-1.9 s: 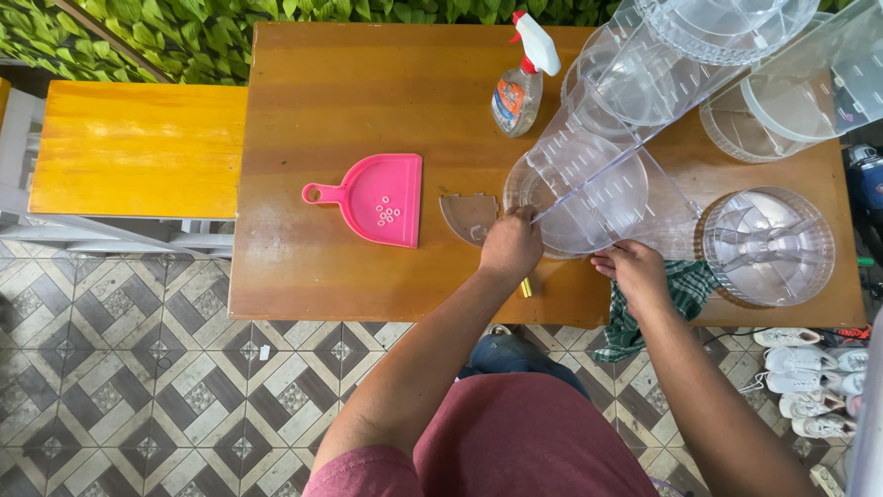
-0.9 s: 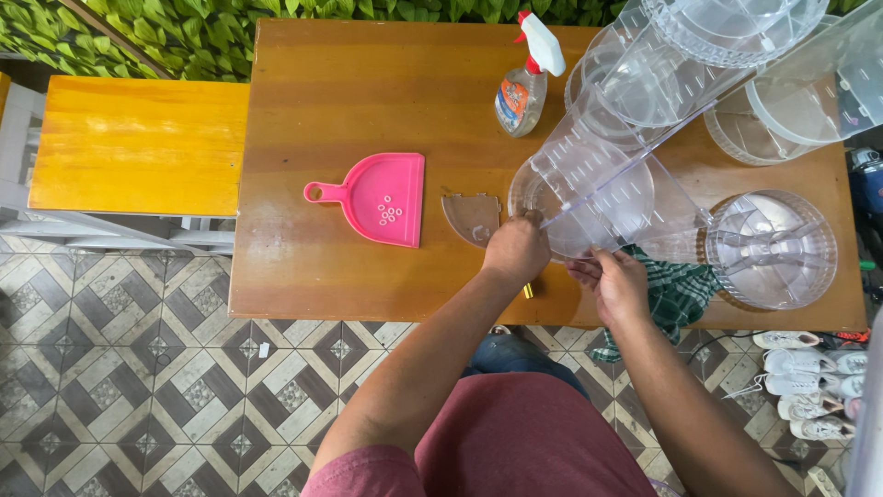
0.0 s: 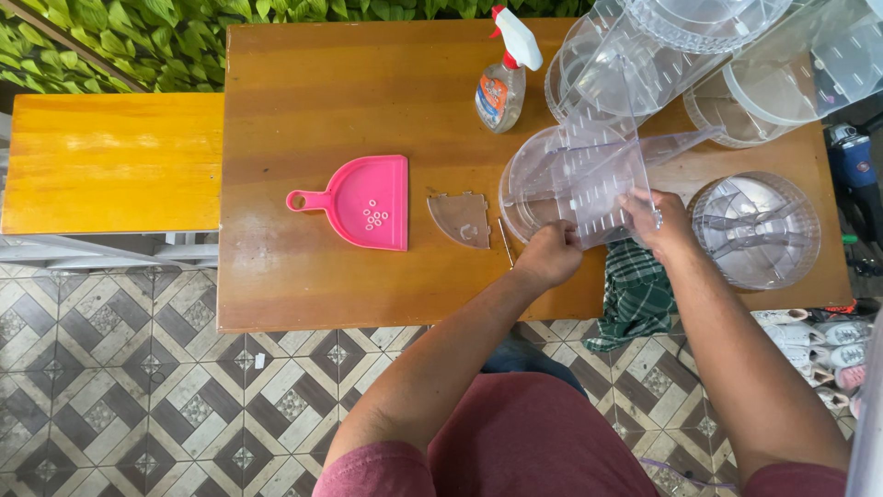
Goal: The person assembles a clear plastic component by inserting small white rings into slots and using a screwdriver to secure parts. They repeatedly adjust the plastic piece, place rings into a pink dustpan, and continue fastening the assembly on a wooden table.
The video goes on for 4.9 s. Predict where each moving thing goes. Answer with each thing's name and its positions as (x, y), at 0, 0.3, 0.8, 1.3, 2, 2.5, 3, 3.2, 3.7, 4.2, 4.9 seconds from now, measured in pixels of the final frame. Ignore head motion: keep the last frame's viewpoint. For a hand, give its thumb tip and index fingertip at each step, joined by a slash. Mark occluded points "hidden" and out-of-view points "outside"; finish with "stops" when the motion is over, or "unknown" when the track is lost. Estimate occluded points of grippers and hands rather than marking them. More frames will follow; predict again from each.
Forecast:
left hand: (573, 242)/(571, 229) (581, 226)/(588, 222) (585, 217)/(589, 221) (587, 214)/(587, 217) (586, 213)/(591, 218) (586, 212)/(593, 220) (588, 213)/(585, 215) (588, 213)/(582, 215) (575, 212)/(575, 204) (594, 213)/(593, 220) (581, 214)/(584, 219)
right hand: (620, 199)/(630, 193) (623, 180)/(620, 175) (616, 229)/(613, 213) (608, 225)/(605, 212) (605, 224)/(603, 210) (605, 227)/(602, 215) (607, 229)/(605, 213) (607, 229)/(605, 212) (604, 227)/(603, 215) stops

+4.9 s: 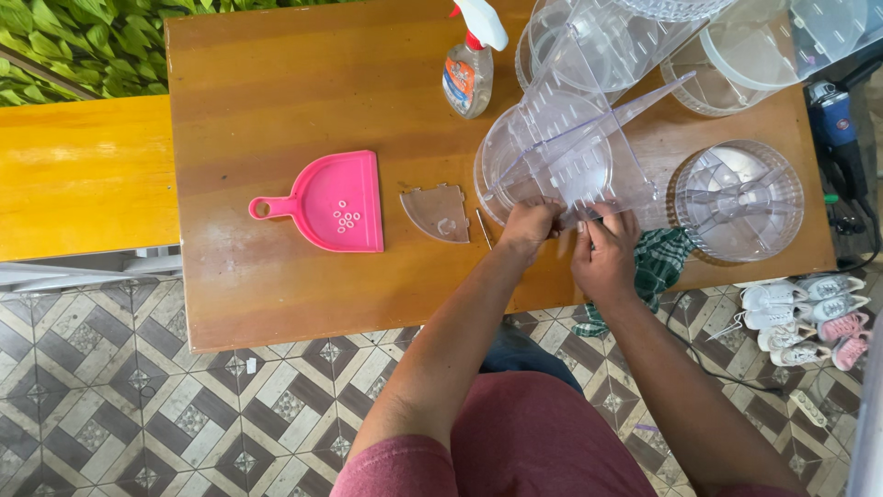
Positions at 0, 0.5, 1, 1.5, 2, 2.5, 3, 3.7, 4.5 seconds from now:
small white ring: hidden hidden hidden hidden (509, 178) (419, 204) (311, 197) hidden hidden
left hand: (561, 204)/(564, 209) (561, 204)/(567, 211) (568, 215)/(554, 207) (574, 217)/(565, 216) (509, 178)/(515, 158) (414, 213)/(421, 175) (306, 199)/(307, 182) (323, 235)/(323, 233) (336, 234)/(331, 223)
right hand: (581, 227)/(579, 213) (580, 227)/(579, 209) (579, 224)/(579, 208) (580, 231)/(592, 199) (720, 213)/(780, 157) (639, 220)/(724, 133) (441, 219)/(445, 138) (357, 229)/(357, 184) (377, 235)/(377, 190)

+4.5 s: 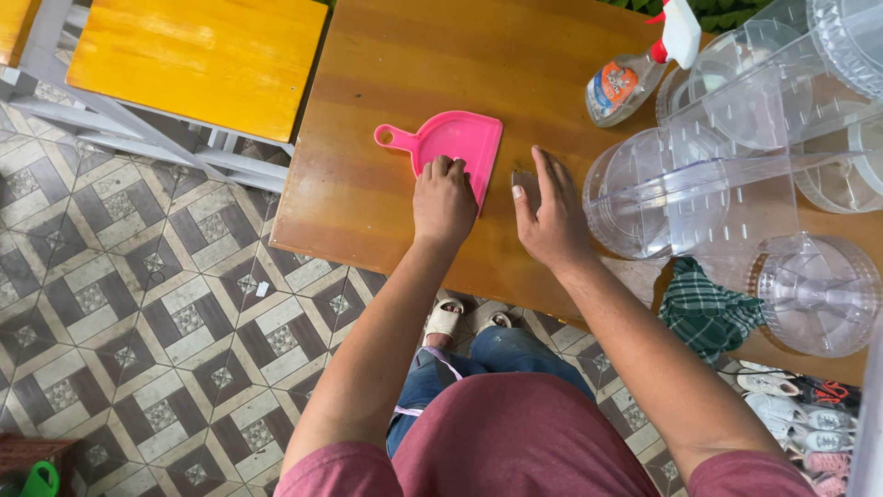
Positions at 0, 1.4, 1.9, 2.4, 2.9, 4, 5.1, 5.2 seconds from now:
left hand: (464, 180)/(463, 168) outside (739, 248)/(749, 211) (646, 238)/(646, 222) (660, 217)/(666, 202) (675, 219)/(671, 225) (671, 208)/(669, 215) (676, 206)/(676, 206)
right hand: (519, 190)/(537, 148) outside (771, 267)/(852, 223) (667, 253)/(678, 227) (665, 238)/(662, 220) (771, 273)/(800, 254) (750, 245)/(749, 234) (749, 244)/(748, 233)

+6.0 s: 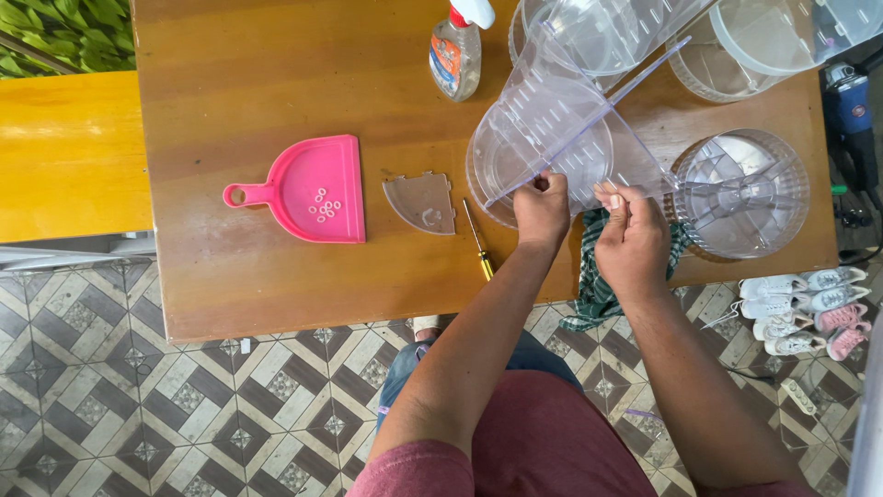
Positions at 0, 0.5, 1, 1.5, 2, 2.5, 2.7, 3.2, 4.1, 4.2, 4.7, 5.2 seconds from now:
clear plastic divider assembly with round base: (563, 146) (567, 140) (567, 140) (573, 134) (574, 125) stops
small white ring: hidden hidden hidden hidden (599, 205) (470, 200) (426, 194) (326, 199) (244, 224) (250, 224) (266, 217) hidden
left hand: (559, 174)/(561, 190) (555, 173)/(560, 179) (560, 178)/(561, 184) (571, 183)/(581, 189) (587, 202)/(600, 211) (455, 204)/(471, 202) (410, 197)/(431, 197) (309, 207)/(335, 197) (235, 233)/(251, 226) (239, 229)/(257, 225) (261, 218)/(273, 221) (283, 219)/(288, 222)
right hand: (612, 197)/(609, 186) (622, 199)/(615, 180) (649, 204)/(630, 182) (655, 217)/(642, 196) (627, 253)/(613, 228) (584, 232)/(557, 192) (590, 215)/(551, 167) (508, 212)/(461, 146) (318, 198)/(296, 161) (311, 191)/(290, 160) (305, 172)/(300, 157) (313, 175)/(308, 163)

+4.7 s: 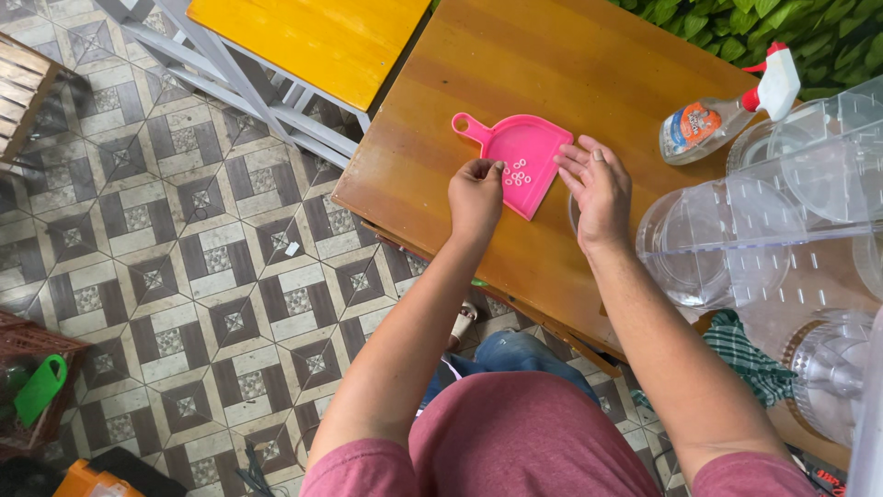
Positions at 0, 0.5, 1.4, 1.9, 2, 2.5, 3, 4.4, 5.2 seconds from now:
left hand: (501, 162)/(502, 171) (501, 174)/(495, 178) (498, 180)/(494, 184) (517, 164)/(511, 170) (529, 155)/(522, 155) (744, 142)/(733, 127) outside (829, 293)/(833, 275) (797, 301)/(786, 270)
right hand: (601, 150)/(582, 138) (581, 156)/(565, 146) (559, 151)/(546, 143) (573, 149)/(558, 140) (587, 147)/(571, 135) (835, 171)/(807, 120) outside outside outside

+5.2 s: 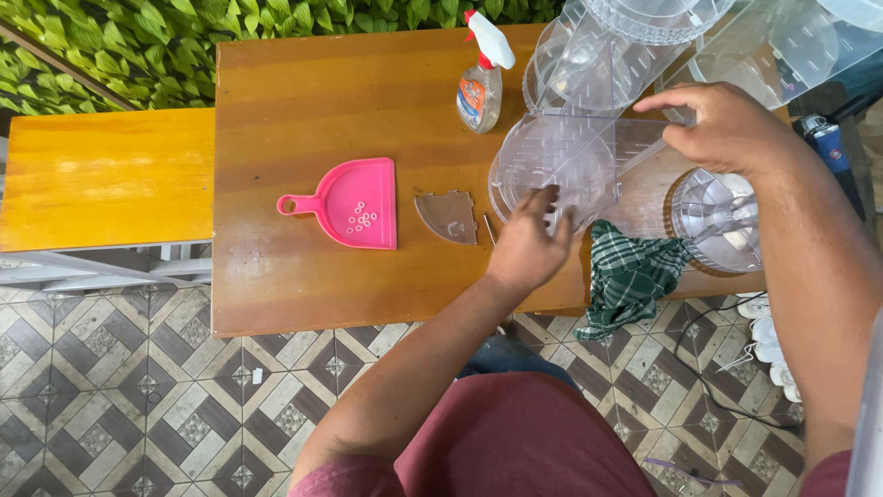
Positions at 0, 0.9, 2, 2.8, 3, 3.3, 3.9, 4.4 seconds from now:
left hand: (570, 211)/(555, 189) (516, 211)/(525, 217) (513, 184)/(515, 169) (550, 231)/(546, 221) (564, 243)/(558, 228) (534, 225)/(519, 200) (517, 196)/(518, 214) (517, 201)/(519, 217)
right hand: (647, 139)/(632, 121) (602, 152)/(605, 120) (611, 214)/(612, 203) (663, 174)/(659, 173) (669, 163)/(668, 159) (666, 172)/(691, 141) (601, 202)/(598, 190) (607, 204)/(598, 189)

